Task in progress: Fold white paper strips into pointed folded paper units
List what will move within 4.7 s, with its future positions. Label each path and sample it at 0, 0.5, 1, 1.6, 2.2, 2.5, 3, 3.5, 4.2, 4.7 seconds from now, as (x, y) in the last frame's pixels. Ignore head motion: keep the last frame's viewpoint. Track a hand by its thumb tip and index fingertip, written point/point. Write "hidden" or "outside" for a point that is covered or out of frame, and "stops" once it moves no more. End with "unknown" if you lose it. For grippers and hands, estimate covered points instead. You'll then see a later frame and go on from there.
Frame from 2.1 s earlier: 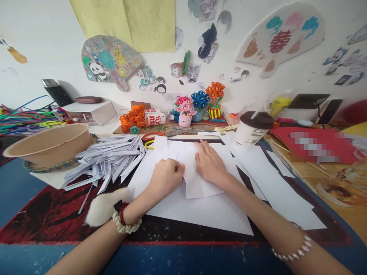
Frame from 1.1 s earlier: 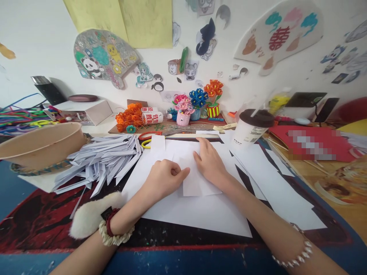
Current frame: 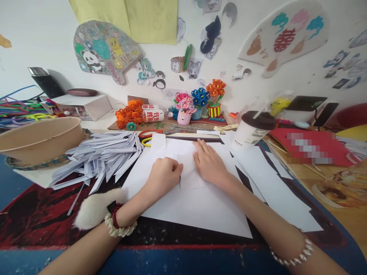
white paper strip: (189, 168) (191, 165) (188, 165) (187, 165) (188, 163) (188, 161) (187, 162) (184, 163) (188, 153) (191, 161)
left hand: (181, 166)/(176, 182) (185, 170)/(176, 183) (182, 167)/(177, 184) (182, 169)/(177, 184) (187, 171)/(177, 184) (185, 170)/(178, 184) (183, 172)/(178, 184) (182, 172)/(175, 184) (153, 148)/(146, 157) (182, 156)/(180, 151)

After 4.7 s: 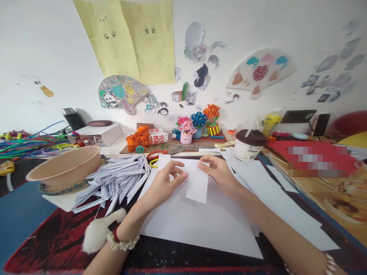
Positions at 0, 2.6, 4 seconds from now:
white paper strip: (196, 179) (197, 161) (186, 157)
right hand: (197, 164)/(199, 164) (203, 154)/(203, 153) (190, 153)/(186, 149)

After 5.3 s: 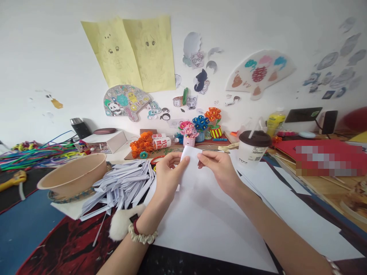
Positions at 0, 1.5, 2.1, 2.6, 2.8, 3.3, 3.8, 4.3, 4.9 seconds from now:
white paper strip: (190, 163) (190, 164) (190, 165) (193, 176) (192, 177) (191, 176) (193, 172) (198, 165) (202, 159)
left hand: (190, 158)/(187, 157) (191, 157)/(188, 157) (190, 158)/(188, 157) (188, 156)/(186, 163) (186, 157)/(184, 165) (189, 160)/(186, 169) (195, 164)/(187, 176) (199, 167)/(195, 179) (199, 166)/(198, 173)
right hand: (197, 155)/(198, 163) (200, 153)/(200, 159) (200, 153)/(199, 159) (196, 157)/(196, 164) (195, 159)/(194, 164) (196, 159)/(196, 163) (200, 156)/(199, 159) (206, 150)/(205, 152) (211, 146)/(210, 148)

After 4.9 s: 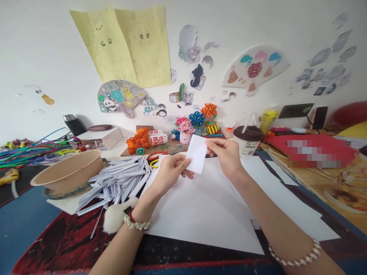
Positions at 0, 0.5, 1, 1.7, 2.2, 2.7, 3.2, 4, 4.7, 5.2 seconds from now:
white paper strip: (197, 154) (193, 146) (191, 145) (184, 149) (183, 145) (185, 152) stops
left hand: (194, 160)/(193, 167) (190, 156)/(188, 160) (187, 154)/(186, 159) (189, 156)/(184, 163) (191, 157)/(188, 163) (184, 154)/(182, 153) (183, 152)/(183, 155) (184, 152)/(182, 157) stops
right hand: (205, 141)/(205, 143) (194, 156)/(193, 161) (192, 163)/(192, 167) (190, 166)/(193, 169) (191, 158)/(191, 164) (196, 149)/(198, 149) (197, 148)/(198, 150) (198, 149)/(197, 150) (198, 150)/(198, 150) (198, 149)/(199, 153)

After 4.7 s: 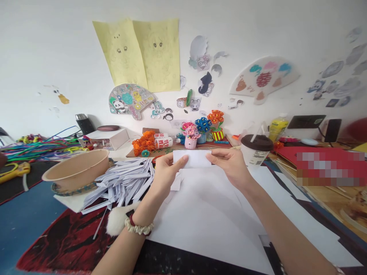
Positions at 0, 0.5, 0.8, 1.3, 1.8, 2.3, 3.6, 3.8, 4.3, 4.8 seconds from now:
white paper strip: (192, 159) (193, 159) (195, 164) (206, 180) (206, 181) (206, 184) (212, 187) stops
left hand: (191, 157)/(189, 160) (189, 156)/(187, 162) (189, 160)/(186, 163) (197, 180)/(198, 177) (196, 180)/(201, 175) (198, 181)/(210, 184) (206, 188)/(225, 193) (204, 188)/(226, 194) (198, 188)/(220, 194) (198, 188)/(218, 194)
right hand: (206, 156)/(206, 156) (206, 155)/(206, 159) (205, 158)/(207, 162) (214, 180)/(216, 183) (216, 181)/(210, 172) (214, 181)/(210, 186) (214, 180)/(211, 182) stops

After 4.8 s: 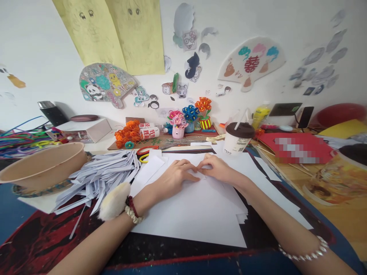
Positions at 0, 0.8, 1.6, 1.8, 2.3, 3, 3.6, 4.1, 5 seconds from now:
white paper strip: (195, 176) (190, 174) (192, 174) (190, 174) (188, 172) (187, 173) (188, 174) (183, 161) (172, 163)
left hand: (182, 179)/(201, 183) (163, 184)/(185, 183) (179, 182)/(192, 182) (173, 182)/(193, 182) (179, 181)/(189, 184) (181, 182)/(187, 184) (182, 182)/(186, 184) (172, 169)/(174, 171) (167, 159)/(164, 166)
right hand: (199, 170)/(196, 172) (198, 170)/(194, 170) (197, 172)/(193, 173) (193, 177)/(191, 168) (190, 182)/(189, 160) (197, 183)/(190, 161) (210, 183)/(200, 161) (200, 148)/(199, 142) (179, 164)/(181, 167)

